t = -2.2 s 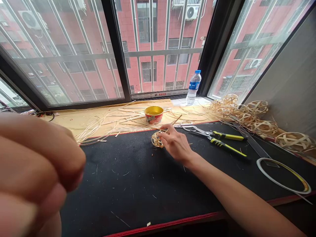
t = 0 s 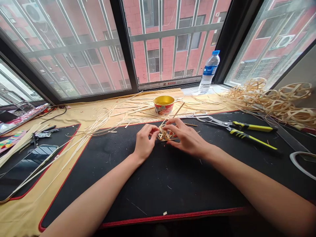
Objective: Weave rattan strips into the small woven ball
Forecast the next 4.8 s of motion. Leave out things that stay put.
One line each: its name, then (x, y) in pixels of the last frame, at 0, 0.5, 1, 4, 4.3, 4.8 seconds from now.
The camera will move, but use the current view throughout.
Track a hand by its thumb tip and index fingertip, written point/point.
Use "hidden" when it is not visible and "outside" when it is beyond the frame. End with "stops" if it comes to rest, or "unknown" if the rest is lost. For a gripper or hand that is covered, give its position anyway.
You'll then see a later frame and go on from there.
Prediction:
small woven rattan ball: (165, 134) (164, 135) (164, 136) (171, 131) (170, 131) (173, 133)
left hand: (159, 130)/(159, 132) (149, 130)/(153, 127) (148, 137)/(152, 137) (209, 186)/(205, 187) (164, 131)/(167, 126) (164, 135)/(167, 131)
right hand: (170, 141)/(163, 130) (167, 142)/(161, 135) (171, 142)/(161, 136) (175, 133)/(170, 125) (174, 133)/(167, 125) (209, 107)/(203, 101)

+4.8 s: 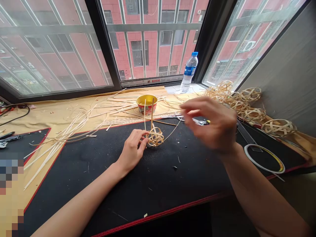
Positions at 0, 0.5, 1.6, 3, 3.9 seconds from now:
right hand: (185, 115)/(179, 109) (161, 133)/(158, 131) (154, 139)/(152, 137) (159, 138)/(152, 136) (158, 137)/(153, 135)

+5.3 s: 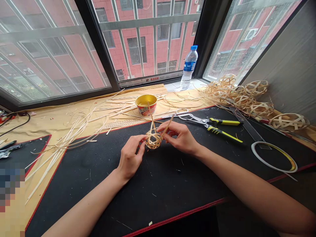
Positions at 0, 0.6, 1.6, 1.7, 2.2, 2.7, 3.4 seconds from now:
left hand: (145, 143)/(148, 137) (149, 145)/(150, 139) (153, 151)/(154, 137) (155, 153)/(152, 133) (153, 151)/(153, 133) stops

